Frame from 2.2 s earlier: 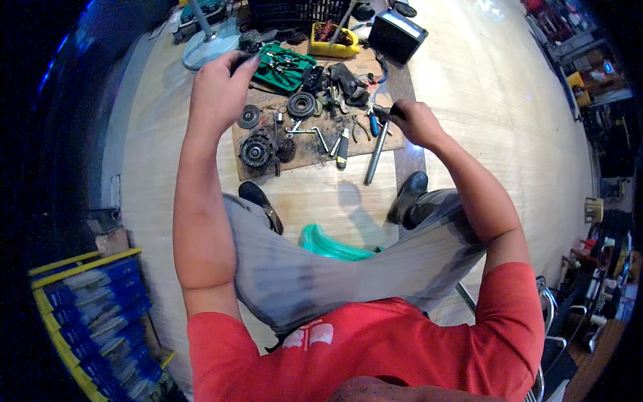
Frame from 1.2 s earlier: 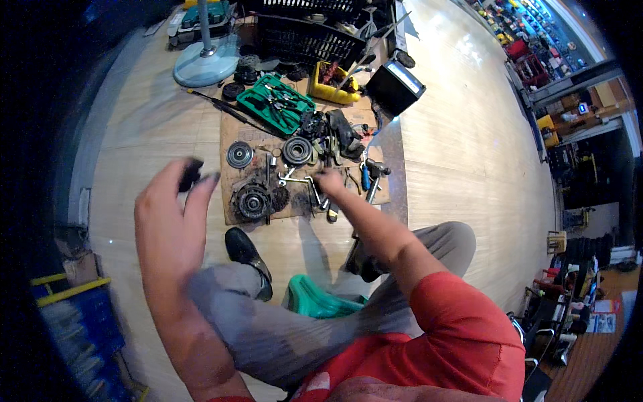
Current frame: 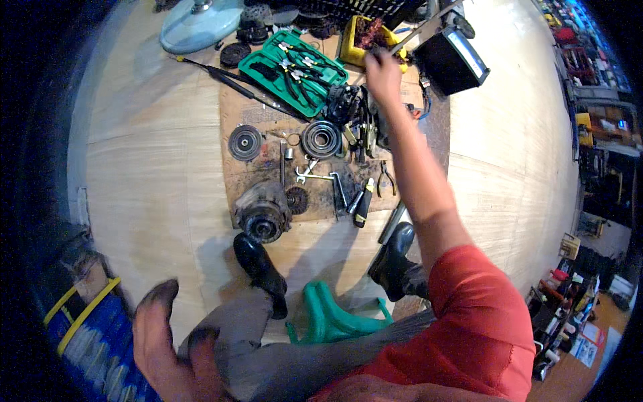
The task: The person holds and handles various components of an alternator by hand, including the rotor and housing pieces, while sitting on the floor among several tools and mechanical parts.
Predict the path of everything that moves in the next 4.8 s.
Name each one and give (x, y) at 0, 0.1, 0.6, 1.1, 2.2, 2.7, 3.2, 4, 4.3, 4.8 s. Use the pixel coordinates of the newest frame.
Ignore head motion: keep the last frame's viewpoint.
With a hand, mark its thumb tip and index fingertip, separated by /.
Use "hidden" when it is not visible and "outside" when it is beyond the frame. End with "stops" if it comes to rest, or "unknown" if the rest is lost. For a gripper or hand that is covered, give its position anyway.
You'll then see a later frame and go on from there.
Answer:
dark slotted rotor with shaft and bearing: (296, 200) (296, 200) (296, 200) (306, 192) (463, 310) (427, 306) (419, 318) (392, 318) (395, 316) (407, 327)
left hand: (197, 331)/(167, 289) (200, 321)/(173, 286) (253, 282)/(215, 250) (270, 248)/(231, 216) (401, 262)/(414, 234) (366, 274)/(384, 250) (359, 294)/(371, 272) (330, 289)/(340, 264) (331, 287)/(343, 264) (348, 296)/(355, 269)
right hand: (366, 56)/(371, 52) (360, 117)/(364, 116) (317, 212)/(319, 208) (311, 185)/(316, 186) (461, 266)/(446, 255) (431, 279)/(412, 275) (416, 273)/(398, 275) (397, 281)/(378, 279) (397, 285)/(380, 279) (403, 296)/(404, 273)

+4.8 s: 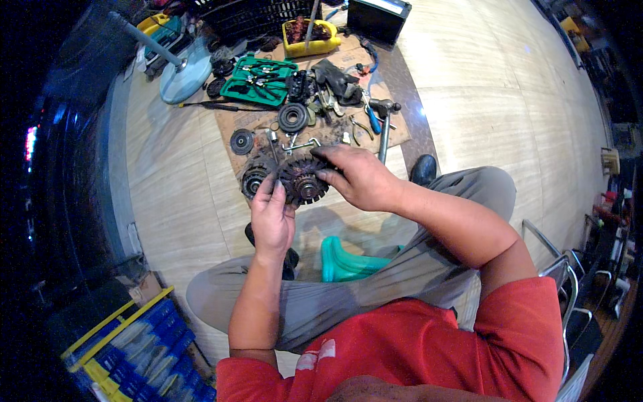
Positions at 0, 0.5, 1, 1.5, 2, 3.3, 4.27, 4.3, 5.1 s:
dark slotted rotor with shaft and bearing: (304, 181) (287, 170) (280, 169) (285, 173) (294, 176) stops
left hand: (277, 184)/(282, 166) (255, 179)/(270, 157) (268, 176)/(269, 153) (262, 172)/(274, 156) (278, 172)/(281, 157) (275, 174)/(288, 160) (277, 174)/(290, 163) (277, 174)/(290, 163) (281, 174)/(284, 160)
right hand: (323, 174)/(319, 156) (312, 170)/(307, 158) (307, 178)/(304, 166) (313, 184)/(312, 181) (315, 184)/(320, 178) (312, 180)/(321, 184) (314, 181)/(324, 183) (315, 180)/(325, 181) (319, 192)/(327, 179)

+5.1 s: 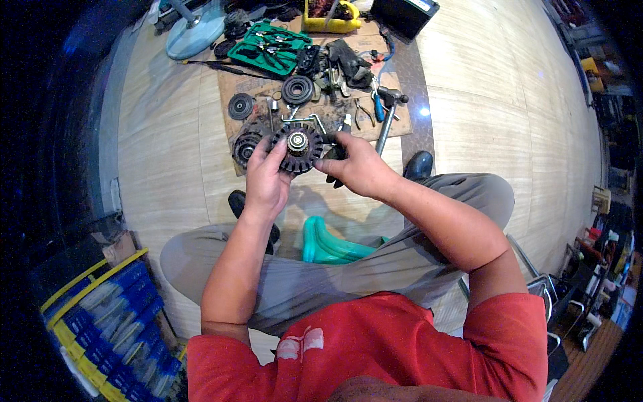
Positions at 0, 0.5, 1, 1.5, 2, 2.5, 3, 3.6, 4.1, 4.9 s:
dark slotted rotor with shaft and bearing: (297, 148) (297, 151) (295, 152) (299, 153) (306, 162) (308, 165) (303, 142) (298, 143) (302, 147) (295, 142)
left hand: (281, 140)/(286, 127) (265, 135)/(283, 126) (255, 135)/(282, 123) (255, 136)/(287, 127) (262, 135)/(301, 132) (268, 131)/(301, 128) (300, 152)/(292, 122) (301, 151)/(288, 121) (313, 156)/(291, 127) (302, 147)/(286, 122)
right hand: (317, 165)/(327, 154) (317, 164)/(327, 154) (321, 162)/(328, 154) (327, 154)/(335, 146) (331, 139)/(331, 147) (322, 150)/(322, 154) (324, 133)/(319, 139) (331, 148)/(333, 136) (328, 158)/(333, 149) (328, 150)/(331, 139)

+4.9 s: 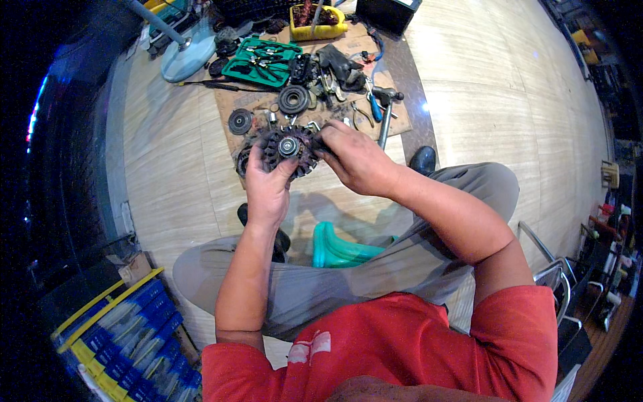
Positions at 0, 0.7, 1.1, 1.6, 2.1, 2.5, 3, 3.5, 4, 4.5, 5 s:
dark slotted rotor with shaft and bearing: (289, 151) (293, 152) (296, 153) (294, 154) (286, 151) (289, 152) (294, 153) (302, 155) stops
left hand: (295, 156)/(279, 133) (301, 169)/(275, 131) (310, 171)/(281, 131) (304, 170)/(280, 132) (278, 161)/(276, 129) (281, 159)/(279, 128) (298, 160)/(283, 133) (276, 150)/(287, 132) (261, 146)/(285, 129) (263, 147)/(282, 131) (287, 152)/(287, 135)
right hand: (321, 155)/(323, 144) (323, 157)/(324, 135) (327, 165)/(328, 149) (324, 155)/(328, 144) (329, 147)/(329, 137) (329, 148)/(326, 137) (323, 159)/(323, 146) (323, 161)/(326, 146) (331, 158)/(333, 146) (329, 157)/(337, 148) (331, 148)/(339, 143)

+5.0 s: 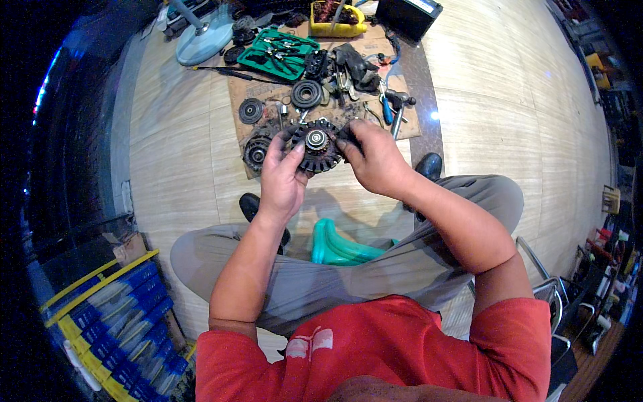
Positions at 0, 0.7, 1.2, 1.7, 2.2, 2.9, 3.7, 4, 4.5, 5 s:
left hand: (300, 143)/(301, 126) (291, 148)/(292, 122) (286, 149)/(295, 120) (282, 141)/(301, 125) (278, 138)/(317, 137) (279, 139)/(320, 142) (287, 138)/(320, 142) (278, 142)/(299, 127) (283, 161)/(292, 114) (288, 161)/(295, 119)
right hand: (343, 143)/(352, 140) (342, 136)/(347, 134) (341, 139)/(343, 137) (338, 133)/(332, 130) (334, 137)/(325, 135) (334, 139)/(328, 140) (329, 153)/(338, 144) (332, 153)/(334, 133) (344, 162)/(344, 144) (343, 162)/(343, 141)

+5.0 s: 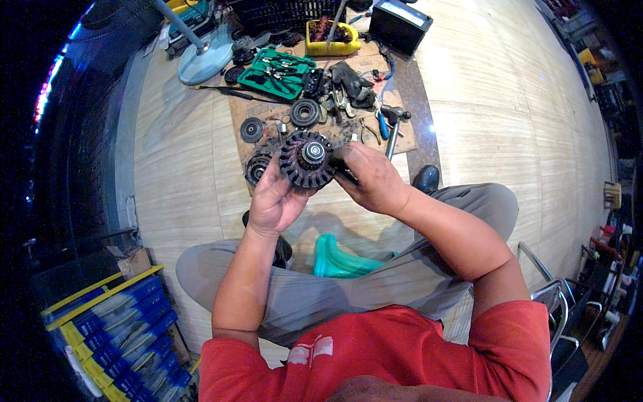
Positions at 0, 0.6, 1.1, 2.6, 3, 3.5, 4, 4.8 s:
left hand: (286, 177)/(292, 138) (286, 179)/(293, 138) (277, 172)/(297, 140) (274, 166)/(286, 137) (286, 170)/(291, 138) (291, 169)/(297, 141) (268, 157)/(295, 139) (267, 162)/(292, 144)

